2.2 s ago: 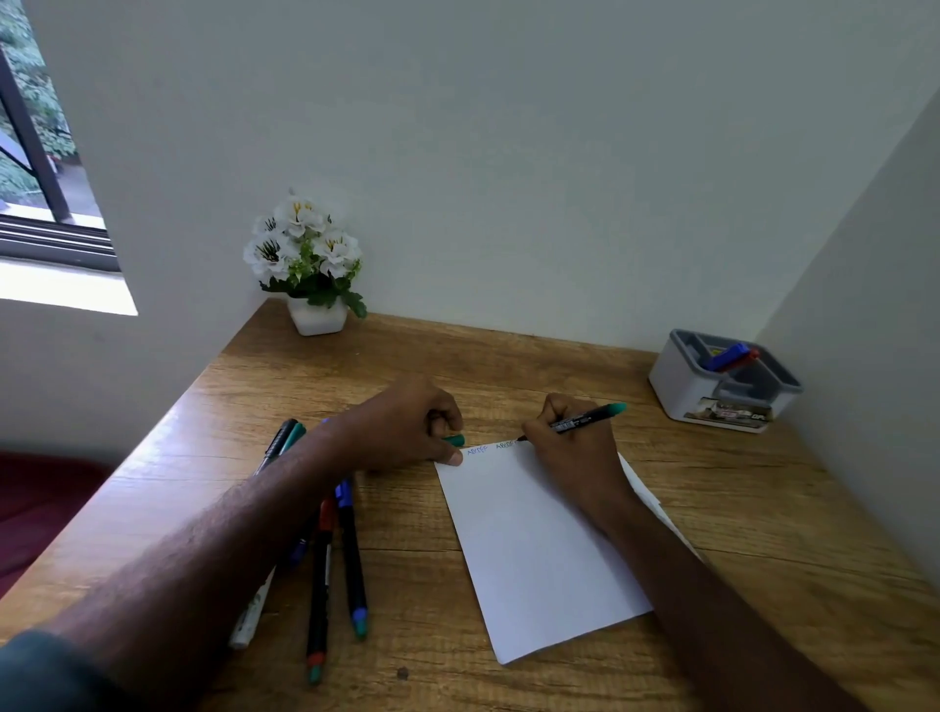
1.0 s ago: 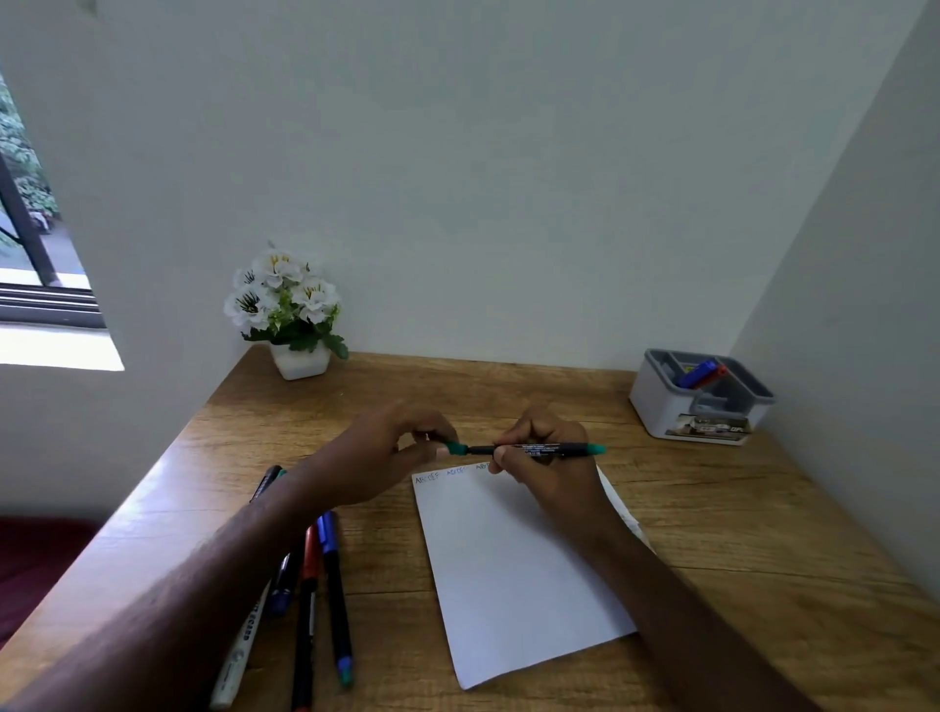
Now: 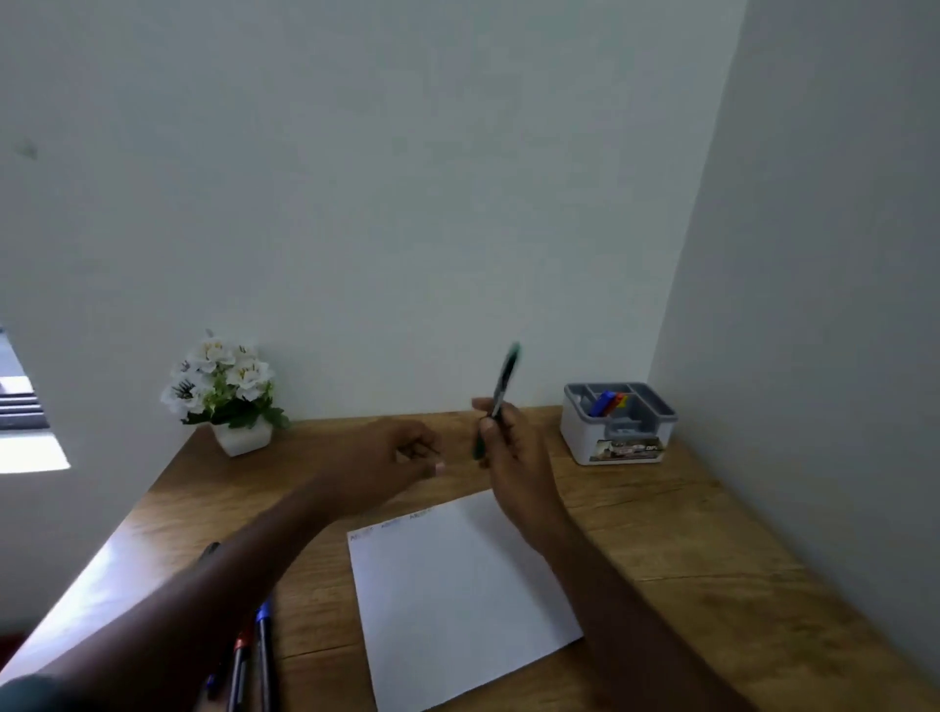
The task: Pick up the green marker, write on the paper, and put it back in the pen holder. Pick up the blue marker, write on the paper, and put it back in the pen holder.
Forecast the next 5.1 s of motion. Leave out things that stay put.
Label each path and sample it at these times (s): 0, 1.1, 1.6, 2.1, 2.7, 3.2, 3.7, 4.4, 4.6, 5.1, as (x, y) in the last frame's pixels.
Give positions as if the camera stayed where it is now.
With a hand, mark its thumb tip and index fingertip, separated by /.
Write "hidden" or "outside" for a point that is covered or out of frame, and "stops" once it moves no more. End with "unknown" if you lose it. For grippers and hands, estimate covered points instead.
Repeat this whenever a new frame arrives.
slim black marker with blue band: (266, 668) (266, 668) (266, 668) (277, 601) (377, 522) (466, 438) (465, 494) (487, 495) stops
slim blue marker cap: (264, 609) (264, 609) (264, 609) (255, 586) (351, 503) (378, 496) (367, 523) stops
left hand: (442, 466)/(443, 453) (472, 443)/(468, 449) (244, 537)/(220, 554) (218, 572)/(215, 584) (349, 507)/(360, 502) (365, 499)/(373, 478) (386, 535)/(389, 507) (387, 544)/(397, 509) stops
right hand: (486, 424)/(469, 410) (540, 387)/(531, 391) (266, 585)/(279, 586) (271, 605)/(282, 603) (361, 515)/(361, 502) (472, 452)/(440, 442) (433, 474)/(422, 495) (448, 512)/(460, 522) stops

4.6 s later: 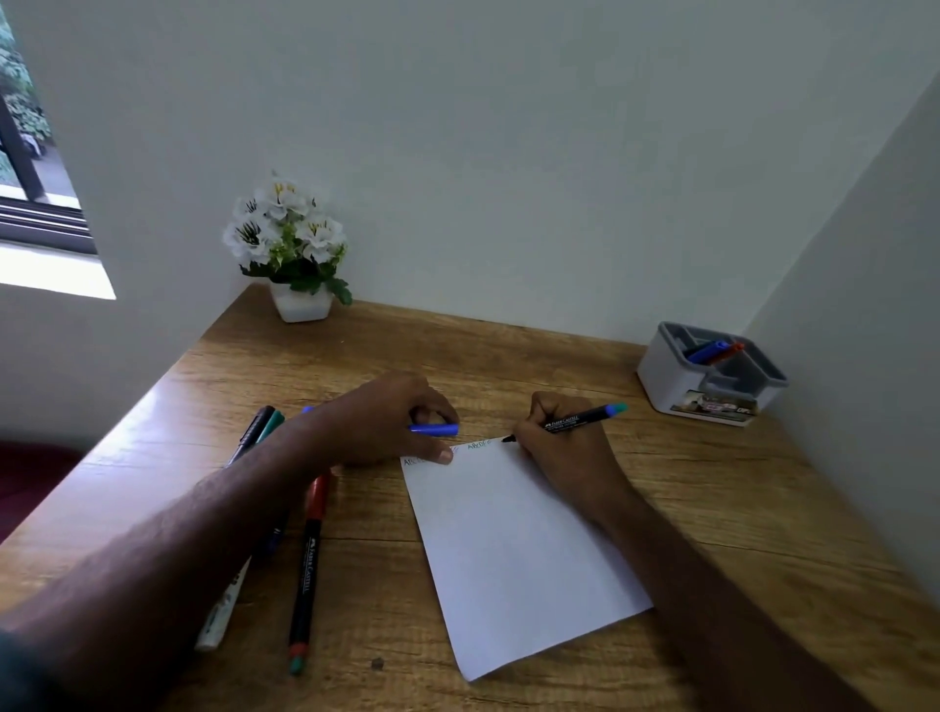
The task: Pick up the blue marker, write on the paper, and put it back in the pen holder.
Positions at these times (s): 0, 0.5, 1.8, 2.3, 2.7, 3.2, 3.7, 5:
slim black marker with blue band: (570, 421) (566, 423) (571, 420) (576, 417) (574, 416) (579, 417) (585, 415) (599, 414)
right hand: (521, 428)/(538, 445) (518, 429)/(539, 443) (522, 427)/(547, 439) (526, 424)/(550, 436) (527, 424)/(549, 434) (532, 426)/(557, 436) (533, 419)/(556, 431) (547, 412)/(569, 429)

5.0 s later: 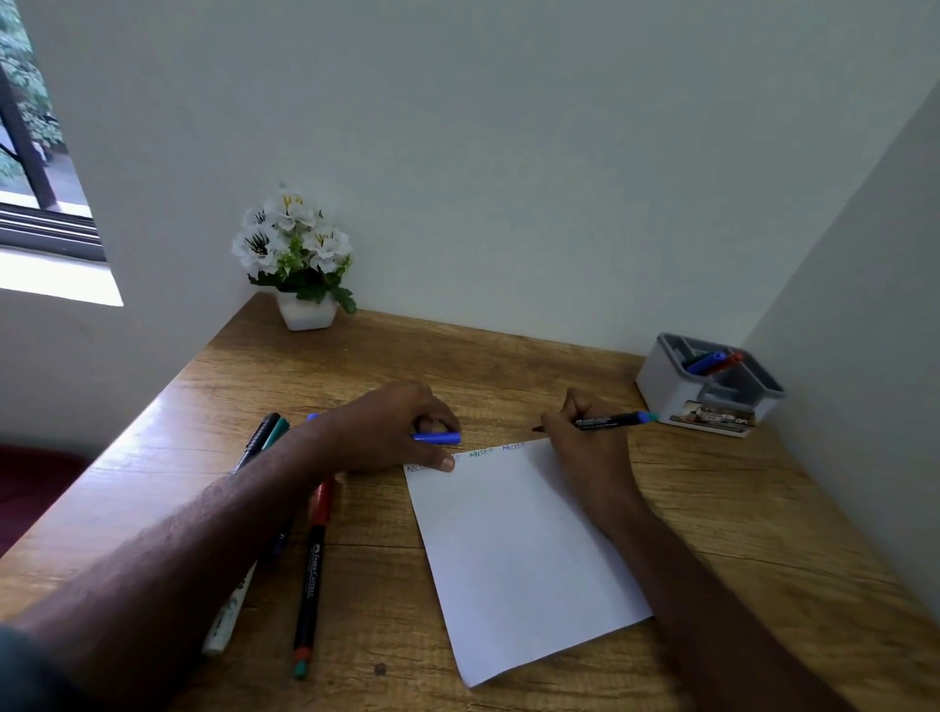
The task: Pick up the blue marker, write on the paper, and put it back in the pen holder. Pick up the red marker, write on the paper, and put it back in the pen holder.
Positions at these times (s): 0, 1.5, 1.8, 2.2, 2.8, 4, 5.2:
slim black marker with blue band: (599, 423) (547, 429) (539, 407) (610, 324) (719, 343) (690, 355) (690, 355)
slim blue marker cap: (438, 437) (470, 427) (479, 413) (578, 397) hidden (711, 346) (711, 346)
slim black marker with red band: (311, 584) (311, 584) (311, 584) (311, 584) (311, 584) (311, 584) (468, 414)
red marker cap: (320, 504) (320, 504) (320, 504) (320, 504) (320, 504) (320, 504) (445, 392)
left hand: (457, 458)/(466, 423) (465, 422)/(473, 431) (475, 413)/(480, 424) (531, 390)/(526, 404) (650, 371)/(636, 372) (372, 405)/(369, 412) (455, 402)/(459, 405)
right hand: (547, 421)/(569, 438) (490, 423)/(499, 432) (490, 423)/(494, 415) (593, 362)/(572, 353) (730, 325)/(735, 318) (400, 433)/(403, 440) (458, 408)/(458, 409)

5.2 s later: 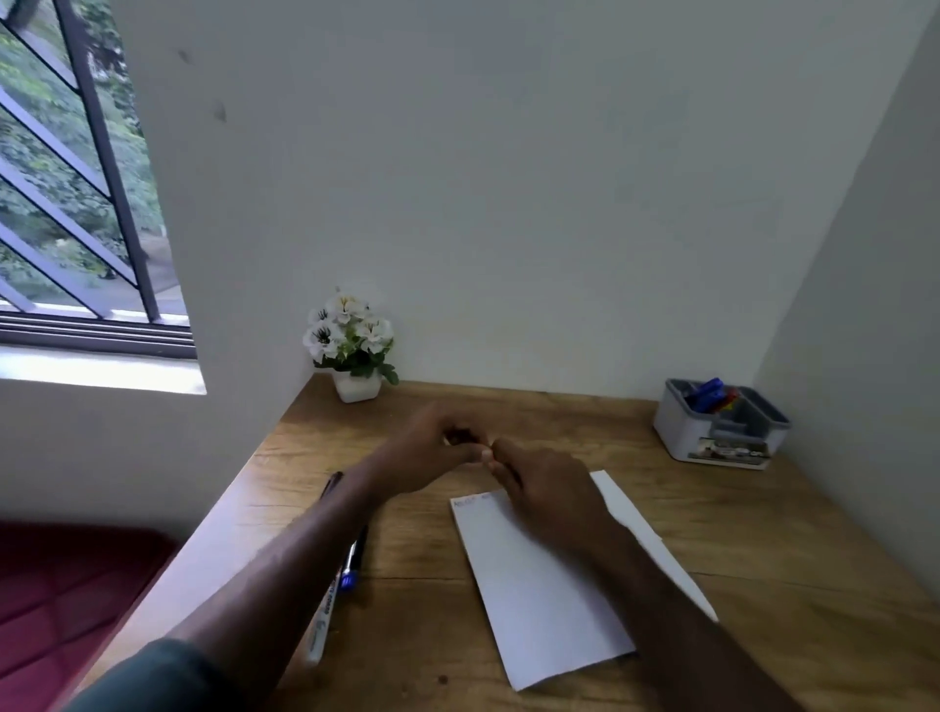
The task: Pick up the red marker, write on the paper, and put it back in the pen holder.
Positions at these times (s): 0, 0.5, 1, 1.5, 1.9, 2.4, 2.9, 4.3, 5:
slim black marker with red band: (499, 460) (575, 422) (591, 458) (614, 472) (612, 471) (610, 470) (612, 470) (615, 468) (622, 466)
red marker cap: (479, 443) (487, 474) (486, 481) (489, 489) stops
white sheet of paper: (570, 575) (570, 575) (570, 575) (555, 597) stops
left hand: (488, 451)/(491, 453) (480, 462)/(487, 467) (482, 477)/(505, 464) (501, 508)/(508, 484) stops
right hand: (490, 456)/(491, 457) (575, 438)/(564, 424) (556, 441)/(547, 455) (574, 480)/(586, 491) (571, 481)/(583, 492) (570, 480)/(587, 490) (572, 477)/(589, 487) (573, 479)/(592, 489) (579, 475)/(600, 485)

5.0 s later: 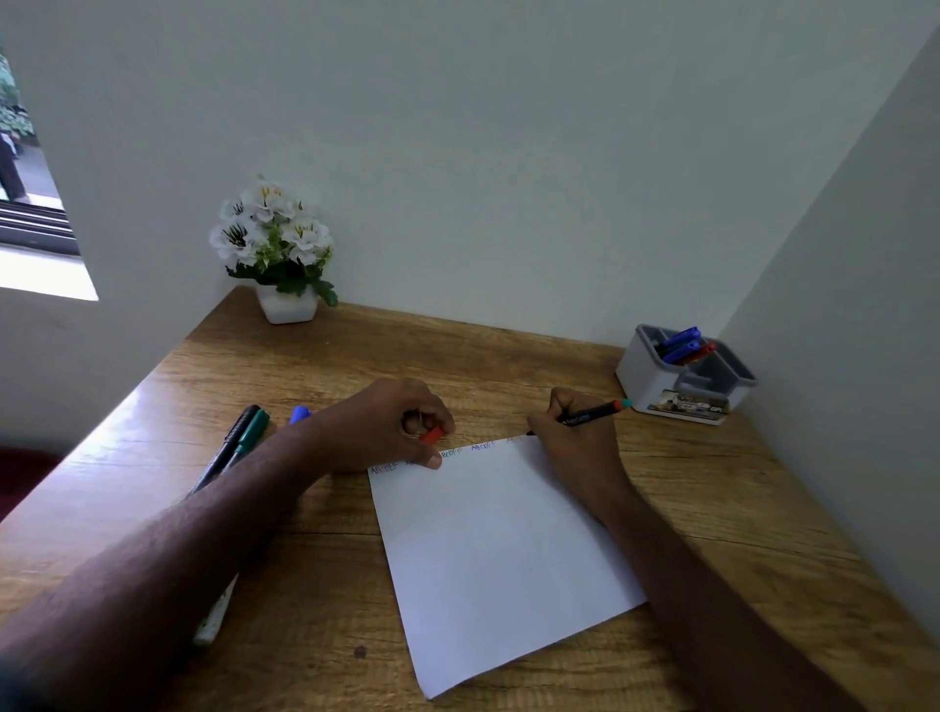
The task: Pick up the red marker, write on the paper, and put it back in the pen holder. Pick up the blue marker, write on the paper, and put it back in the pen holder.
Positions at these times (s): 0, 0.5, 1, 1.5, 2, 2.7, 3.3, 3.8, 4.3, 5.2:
slim black marker with red band: (585, 417) (584, 416) (587, 415) (584, 415) (607, 414) (557, 421) (524, 430) (518, 423) (609, 321) (751, 373)
red marker cap: (432, 436) (433, 436) (433, 436) (432, 437) (436, 433) (451, 415) (460, 432) (454, 424) hidden hidden
left hand: (441, 459)/(457, 424) (440, 457)/(457, 425) (439, 458)/(456, 424) (440, 458)/(457, 425) (441, 458)/(461, 413) (442, 417)/(454, 410) (451, 426)/(464, 426) (451, 422)/(462, 424) (531, 410)/(541, 386) (674, 383)/(663, 384)
right hand: (536, 423)/(557, 436) (535, 426)/(552, 436) (539, 420)/(558, 433) (537, 422)/(556, 436) (557, 412)/(574, 425) (522, 416)/(529, 424) (477, 433)/(493, 435) (470, 437)/(484, 424) (620, 363)/(609, 340) (755, 365)/(766, 365)

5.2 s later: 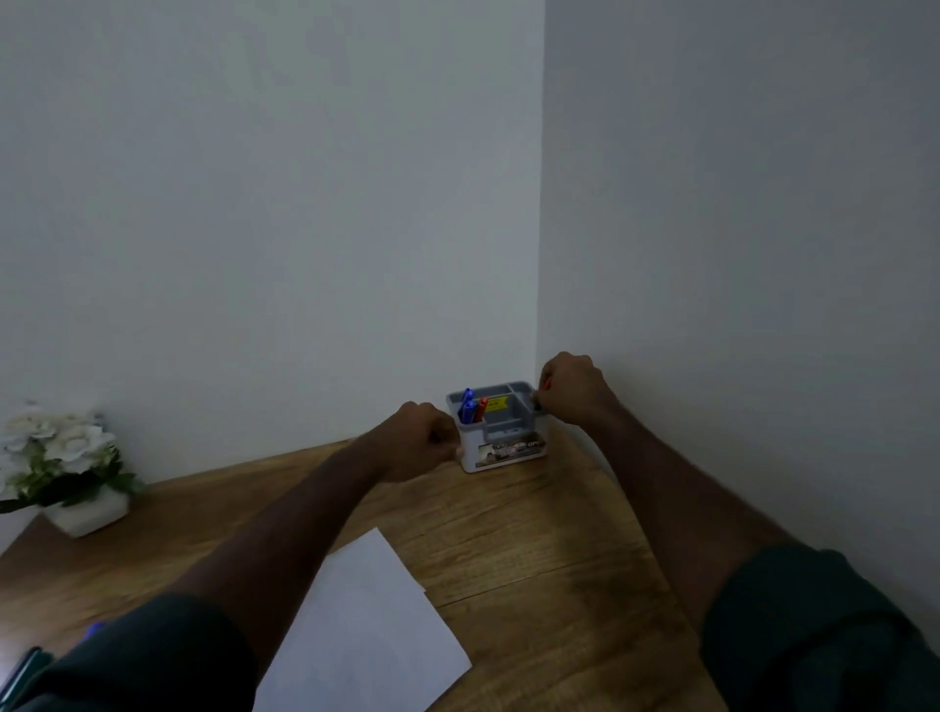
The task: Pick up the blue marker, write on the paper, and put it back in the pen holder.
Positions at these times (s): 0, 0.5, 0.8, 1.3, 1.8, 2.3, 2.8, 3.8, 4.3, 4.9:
thick black marker with blue end: hidden hidden hidden outside (108, 685) (163, 578) (141, 592) (229, 594) (235, 588) (227, 596)
thick blue marker cap: (94, 628) (94, 628) (94, 635) (95, 647) (133, 598) (186, 564) (177, 572) (214, 606) stops
white sheet of paper: (363, 631) (363, 631) (363, 631) (363, 631) (363, 631) (363, 631) (363, 631) (363, 631) (363, 631) (320, 664)
left hand: (458, 445)/(456, 448) (427, 461)/(426, 459) (288, 528)/(301, 527) (14, 662)/(32, 664) (93, 565)/(98, 581) (130, 587)/(138, 567) (133, 591)/(146, 577) (168, 612)/(185, 597) (176, 627)/(194, 586) (178, 634)/(193, 594)
right hand: (532, 398)/(544, 393) (516, 390)/(519, 389) (337, 497)/(333, 498) (5, 696)/(31, 675) (79, 639)/(94, 614) (156, 575)/(170, 575) (121, 591)/(155, 579) (193, 582)/(199, 599) (204, 618)/(204, 620) (201, 616)/(196, 618)

